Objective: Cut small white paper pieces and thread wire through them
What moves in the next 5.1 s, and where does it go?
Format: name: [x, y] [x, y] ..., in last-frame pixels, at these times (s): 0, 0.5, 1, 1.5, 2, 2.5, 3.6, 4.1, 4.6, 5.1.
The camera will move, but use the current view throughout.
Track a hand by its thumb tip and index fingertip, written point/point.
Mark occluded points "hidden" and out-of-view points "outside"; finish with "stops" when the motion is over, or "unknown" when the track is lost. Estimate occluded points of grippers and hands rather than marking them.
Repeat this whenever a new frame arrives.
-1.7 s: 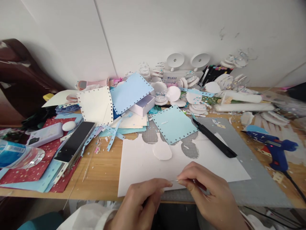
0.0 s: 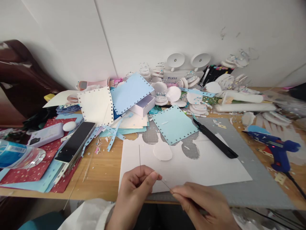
thin silver wire strands: [165, 184] [166, 184] [185, 171] [166, 181] [166, 185] [167, 189] [166, 192] [169, 193] [173, 194] [169, 186]
left hand: [159, 171]/[160, 181] [159, 176]/[159, 184] [149, 167]/[153, 178] [164, 184]/[167, 192] [166, 180]/[159, 198] [165, 183]/[160, 205] [167, 182]/[160, 207] [167, 192]/[169, 203] [174, 207]/[177, 204] [165, 191]/[168, 179]
right hand: [177, 192]/[173, 199] [176, 190]/[171, 193] [194, 177]/[189, 180] [171, 180]/[167, 180] [169, 185]/[164, 185] [169, 188]/[169, 193] [176, 191]/[169, 197] [177, 191]/[175, 202] [175, 188]/[176, 199] [181, 184]/[174, 190]

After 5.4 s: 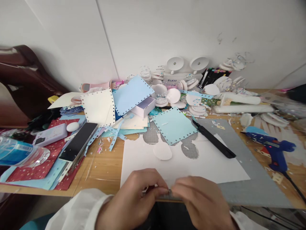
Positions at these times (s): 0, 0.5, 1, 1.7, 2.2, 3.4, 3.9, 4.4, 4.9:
thin silver wire strands: [170, 191] [168, 189] [167, 190] [167, 185] [164, 176] [170, 181] [169, 184] [166, 177] [167, 188]
left hand: [168, 189]/[169, 198] [164, 189]/[165, 196] [170, 193]/[168, 209] [168, 181]/[161, 199] [160, 180]/[166, 169] [162, 193]/[169, 180] [167, 186]/[167, 185] [161, 179]/[160, 165] [164, 188]/[163, 199]
right hand: [181, 192]/[172, 195] [176, 186]/[173, 193] [176, 188]/[174, 197] [177, 197]/[168, 192] [173, 179]/[168, 180] [170, 182]/[168, 184] [175, 179]/[173, 186] [178, 179]/[169, 179] [182, 201]/[173, 202]

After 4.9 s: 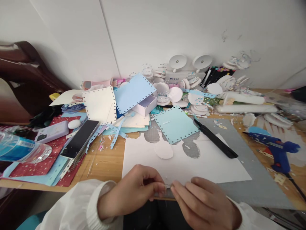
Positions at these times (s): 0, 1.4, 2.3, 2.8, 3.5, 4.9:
thin silver wire strands: [168, 186] [169, 177] [168, 179] [168, 178] [166, 183] [172, 186]
left hand: [165, 186]/[164, 197] [168, 188]/[169, 178] [166, 175]/[163, 180] [161, 180]/[167, 173] [161, 184]/[160, 195] [168, 185]/[163, 197]
right hand: [184, 200]/[174, 200] [173, 177]/[170, 175] [176, 188]/[171, 187] [178, 184]/[174, 186] [174, 185]/[174, 188] [177, 180]/[179, 186]

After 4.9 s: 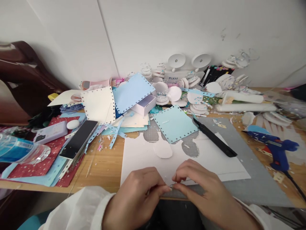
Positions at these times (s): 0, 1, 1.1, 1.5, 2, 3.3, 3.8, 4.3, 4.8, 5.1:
thin silver wire strands: [171, 186] [171, 182] [173, 197] [169, 181] [178, 189] [165, 143] [163, 146] [163, 144] [162, 146] [164, 140]
left hand: [167, 185]/[162, 197] [164, 181]/[167, 181] [175, 207]/[169, 215] [163, 189]/[161, 195] [174, 196]/[171, 213] [162, 149]/[163, 141] [160, 142]/[154, 151] [159, 146]/[158, 143] [157, 141]/[155, 149] [157, 142]/[157, 135]
right hand: [176, 180]/[178, 185] [181, 186]/[178, 193] [184, 190]/[181, 204] [180, 182]/[175, 179] [190, 183]/[184, 179] [169, 140]/[171, 145] [168, 143]/[166, 144] [168, 143]/[166, 137] [169, 150]/[170, 155] [173, 141]/[168, 143]

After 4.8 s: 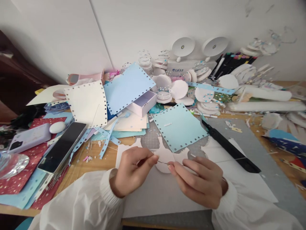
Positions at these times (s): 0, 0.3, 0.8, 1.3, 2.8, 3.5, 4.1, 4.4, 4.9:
thin silver wire strands: [164, 163] [166, 155] [165, 158] [165, 158] [167, 160] [166, 162] [164, 159] [164, 162] [168, 167]
left hand: [157, 156]/[154, 167] [157, 156]/[157, 148] [152, 153]/[159, 149] [152, 153]/[159, 152] [153, 157]/[161, 154] [160, 168]/[161, 162] [156, 162]/[158, 157] [149, 160]/[159, 161] [155, 166]/[162, 168]
right hand: [173, 167]/[174, 175] [178, 156]/[172, 160] [178, 159]/[171, 162] [177, 161]/[173, 162] [179, 156]/[175, 155] [174, 158]/[174, 160] [175, 158]/[174, 158] [170, 159]/[168, 157] [174, 163]/[175, 164]

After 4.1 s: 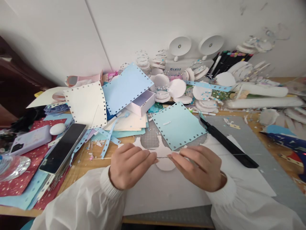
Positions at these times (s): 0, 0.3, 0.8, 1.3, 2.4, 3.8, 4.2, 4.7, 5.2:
thin silver wire strands: [163, 157] [163, 159] [167, 165] [166, 165] [164, 159] [164, 156] [166, 161] [164, 162] [164, 156]
left hand: [155, 160]/[157, 155] [148, 158]/[158, 158] [155, 164]/[161, 165] [158, 162]/[160, 160] [149, 155]/[158, 152] [155, 155]/[158, 153] [151, 160]/[159, 159] [156, 159]/[157, 159] [151, 153]/[153, 150]
right hand: [174, 156]/[173, 155] [169, 156]/[167, 154] [172, 160]/[174, 161] [185, 166]/[174, 169] [174, 158]/[172, 161] [176, 156]/[174, 154] [176, 159]/[174, 162] [179, 163]/[172, 162] [177, 156]/[175, 160]

